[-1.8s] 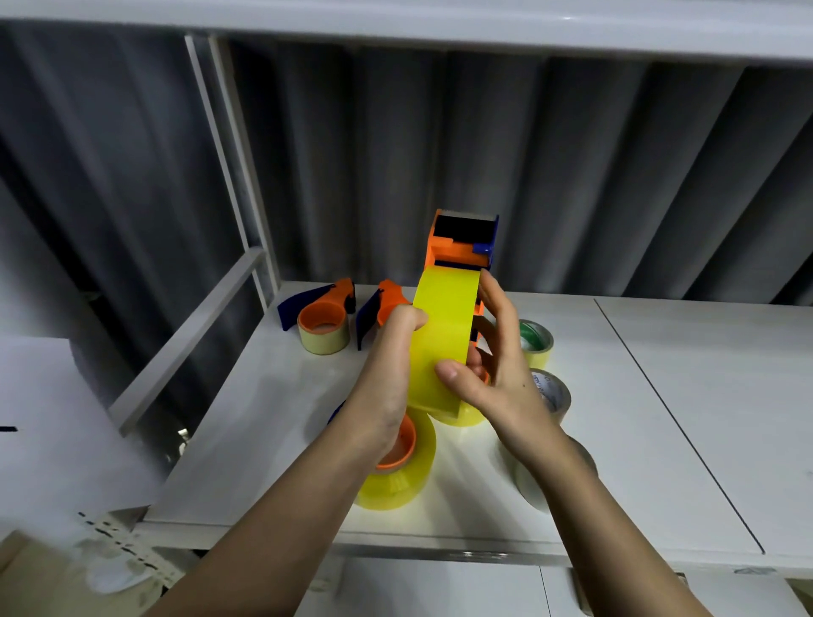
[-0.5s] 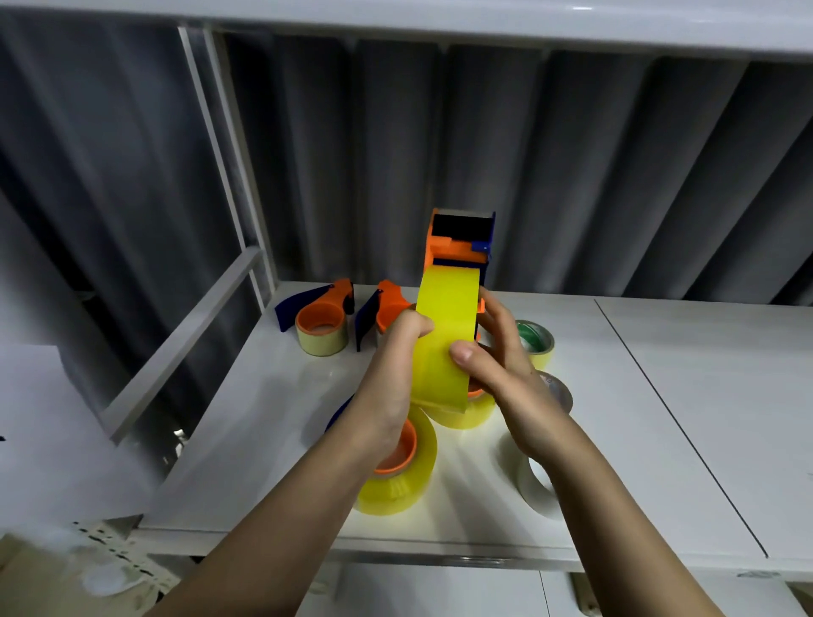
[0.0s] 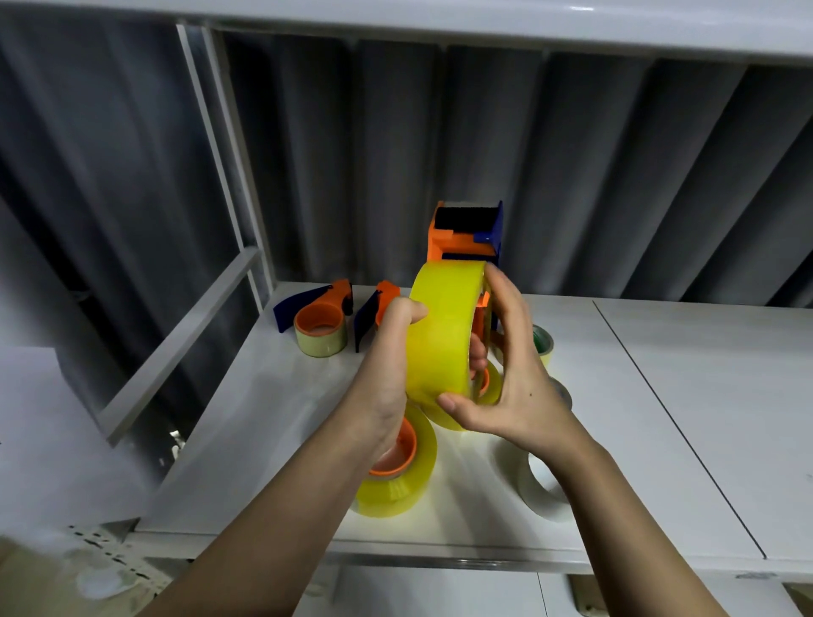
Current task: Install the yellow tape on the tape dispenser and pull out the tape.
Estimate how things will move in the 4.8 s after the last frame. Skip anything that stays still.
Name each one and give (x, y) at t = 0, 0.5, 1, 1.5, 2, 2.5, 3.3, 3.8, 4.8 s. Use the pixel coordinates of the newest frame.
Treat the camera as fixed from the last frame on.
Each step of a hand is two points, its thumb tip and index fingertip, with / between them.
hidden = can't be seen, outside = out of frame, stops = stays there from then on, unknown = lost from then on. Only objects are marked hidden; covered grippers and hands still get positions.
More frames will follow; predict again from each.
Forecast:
large yellow tape roll: (443, 331) (439, 339) (460, 336) (469, 330) (457, 329) (462, 332) (460, 351) (449, 337) (463, 336)
orange and blue tape dispenser: (460, 249) (453, 259) (428, 264) (445, 252) (447, 252) (456, 264) (468, 277) (470, 261) (471, 267)
left hand: (427, 298)/(476, 317) (428, 305)/(475, 329) (464, 305)/(474, 304) (470, 316)/(476, 287) (448, 318)/(466, 304) (420, 306)/(454, 294) (421, 311)/(458, 306) (413, 296)/(443, 327) (427, 291)/(441, 301)
right hand: (434, 392)/(480, 268) (439, 382)/(475, 271) (475, 366)/(466, 306) (484, 329)/(482, 307) (462, 338)/(478, 273) (451, 342)/(458, 267) (451, 331)/(463, 281) (469, 360)/(467, 283) (473, 356)/(472, 275)

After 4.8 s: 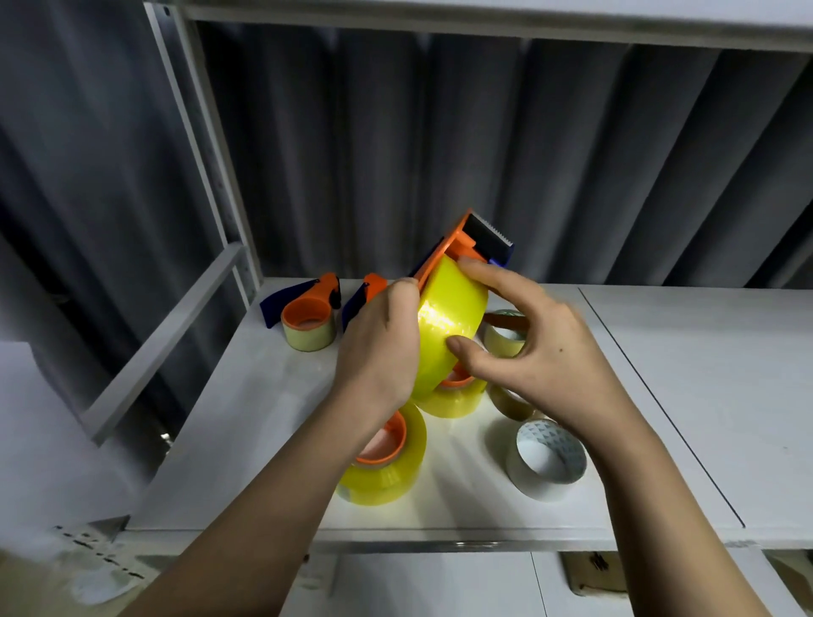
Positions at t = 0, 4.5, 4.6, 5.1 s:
large yellow tape roll: (446, 321) (422, 325) (427, 322) (427, 328)
right hand: (456, 339)/(454, 260) (408, 357)/(458, 271) (410, 353)/(462, 267) (414, 353)/(455, 279)

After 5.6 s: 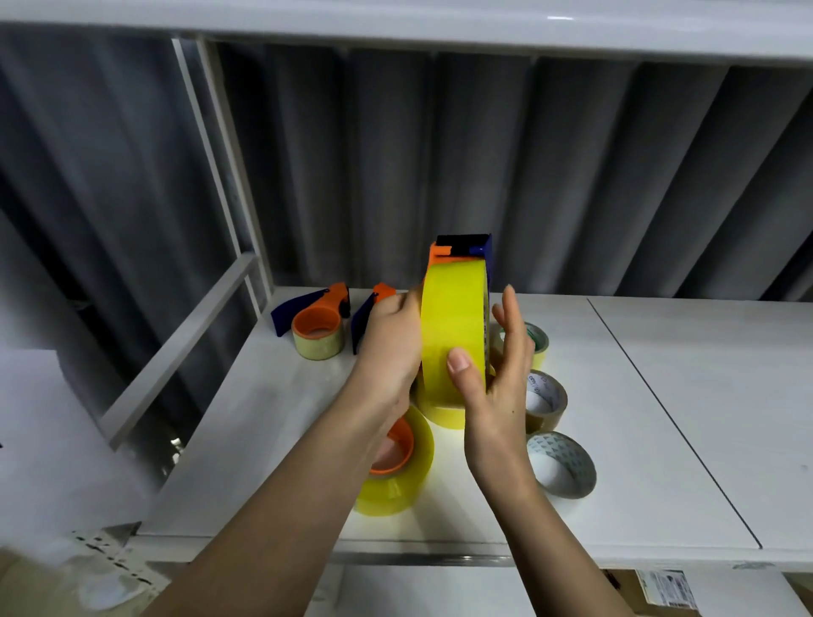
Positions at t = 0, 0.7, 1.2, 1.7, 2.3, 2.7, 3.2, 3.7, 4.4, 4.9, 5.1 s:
large yellow tape roll: (453, 331) (479, 326) (461, 386) (436, 383) (461, 342) (469, 335) (463, 353) (466, 360) stops
orange and blue tape dispenser: (453, 256) (427, 295) (379, 252) (427, 314) (409, 293) (422, 299) (426, 306) (410, 305) (427, 292) (464, 277) (468, 274)
left hand: (438, 286)/(445, 299) (390, 266)/(414, 285) (396, 265)/(393, 255) (442, 359)/(439, 315) (480, 326)/(432, 286) (417, 278)/(415, 277) (421, 294)/(437, 291) (412, 308)/(412, 296) (450, 330)/(470, 320) (474, 363)/(495, 336) (471, 359)/(493, 333)
right hand: (449, 348)/(505, 286) (476, 341)/(503, 295) (520, 377)/(484, 385) (484, 346)/(471, 339) (475, 300)/(437, 300) (484, 330)/(483, 288) (476, 355)/(459, 309) (486, 369)/(449, 324) (489, 372)/(448, 332) (463, 370)/(491, 308) (457, 370)/(493, 300)

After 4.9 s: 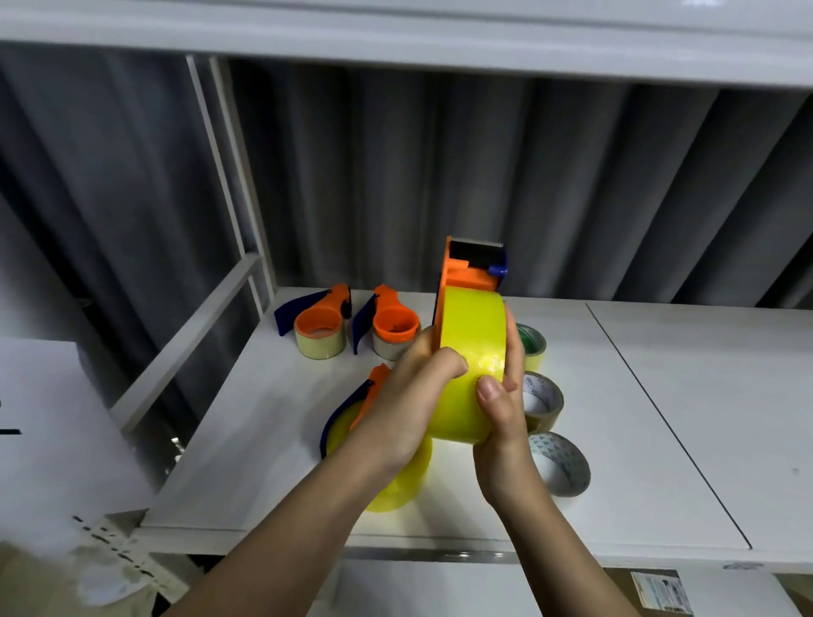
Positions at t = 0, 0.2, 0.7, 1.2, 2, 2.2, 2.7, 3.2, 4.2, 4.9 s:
large yellow tape roll: (470, 360) (466, 358) (464, 357) (449, 362) (450, 374) (450, 371) (448, 375) (444, 376) (446, 359) (450, 345)
orange and blue tape dispenser: (462, 279) (466, 275) (466, 275) (464, 286) (456, 300) (453, 297) (452, 300) (449, 303) (426, 295) (428, 288)
left hand: (471, 360)/(491, 335) (467, 356)/(489, 332) (462, 352)/(488, 323) (422, 309)/(472, 330) (416, 325)/(447, 336) (413, 325)/(447, 338) (414, 326)/(442, 343) (406, 335)/(413, 345) (401, 316)/(424, 311) (408, 311)/(415, 299)
right hand: (460, 367)/(489, 308) (454, 366)/(490, 302) (459, 370)/(488, 304) (453, 374)/(502, 286) (448, 356)/(442, 301) (467, 343)/(449, 294) (443, 353)/(443, 300) (439, 356)/(443, 297) (435, 340)/(437, 340) (442, 340)/(455, 322)

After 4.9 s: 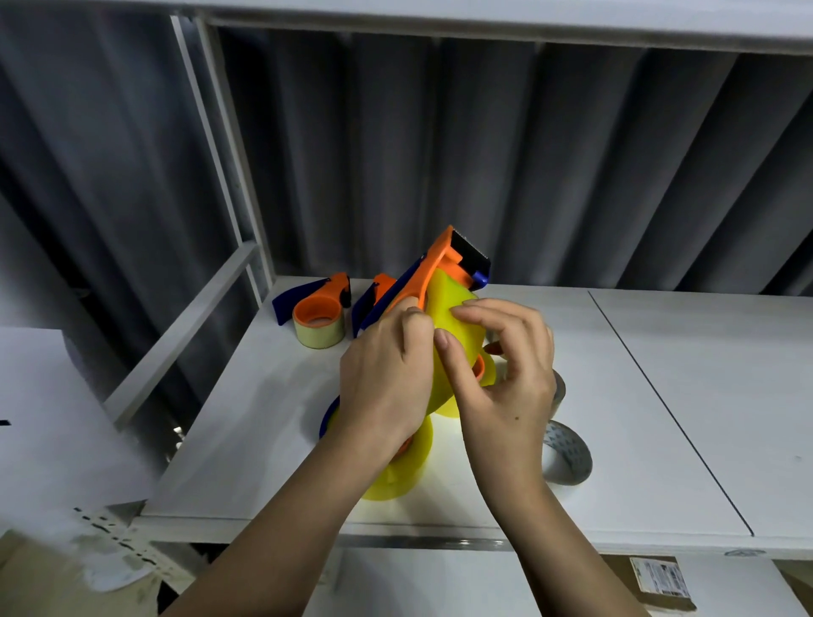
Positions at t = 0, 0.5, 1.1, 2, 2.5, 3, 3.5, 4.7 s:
large yellow tape roll: (451, 333) (453, 319) (454, 345) (440, 355) (444, 350) (435, 375) (427, 376) (451, 408)
orange and blue tape dispenser: (428, 275) (422, 273) (435, 278) (443, 280) (433, 279) (444, 305) (457, 306) (463, 331)
left hand: (408, 298)/(415, 286) (419, 308)/(434, 309) (430, 302)/(431, 299) (414, 306)/(435, 325) (416, 296)/(436, 323) (463, 308)/(445, 360) (448, 325)/(450, 367) (462, 345)/(480, 377)
right hand: (442, 327)/(456, 309) (460, 316)/(464, 317) (497, 296)/(492, 298) (453, 325)/(476, 278) (463, 319)/(462, 324) (490, 299)/(485, 311) (491, 294)/(488, 306) (476, 326)/(489, 315)

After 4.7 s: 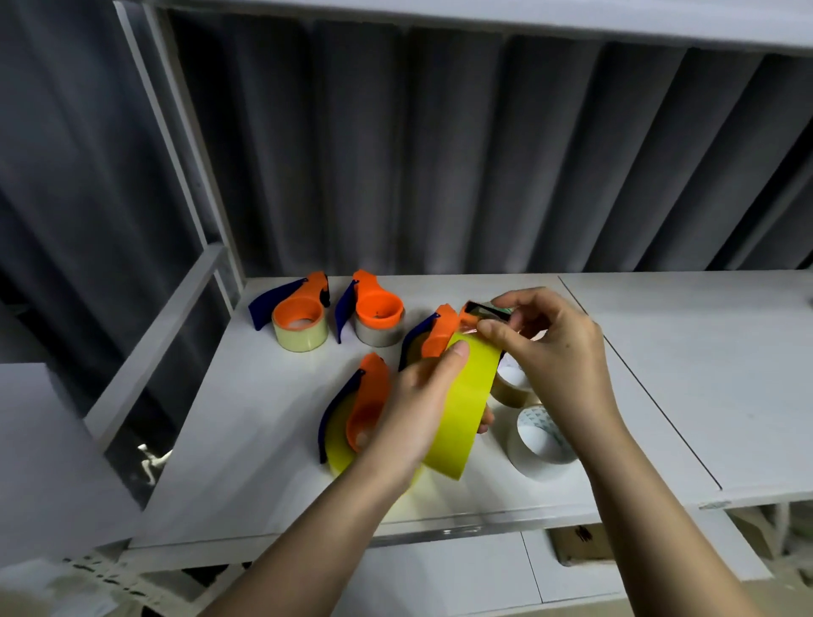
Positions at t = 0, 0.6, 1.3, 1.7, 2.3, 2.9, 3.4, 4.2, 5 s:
large yellow tape roll: (461, 405) (487, 433) (485, 432) (480, 432) (479, 434) (477, 436) stops
orange and blue tape dispenser: (467, 327) (492, 359) (481, 363) (481, 365) (494, 373) (490, 374) (492, 373) stops
left hand: (468, 341)/(486, 371) (488, 392)/(513, 411) (485, 378)/(475, 390) (483, 369)/(484, 401) (486, 380)/(478, 411) (483, 378)/(473, 407) (496, 370)/(481, 406) (495, 380)/(480, 407) (487, 381)/(480, 407)
right hand: (478, 321)/(492, 310) (506, 364)/(517, 365) (504, 369)/(515, 380) (492, 365)/(505, 377) (530, 333)/(539, 341) (528, 339)/(508, 335) (524, 353)/(503, 359) (509, 337)/(497, 350) (521, 336)/(524, 342)

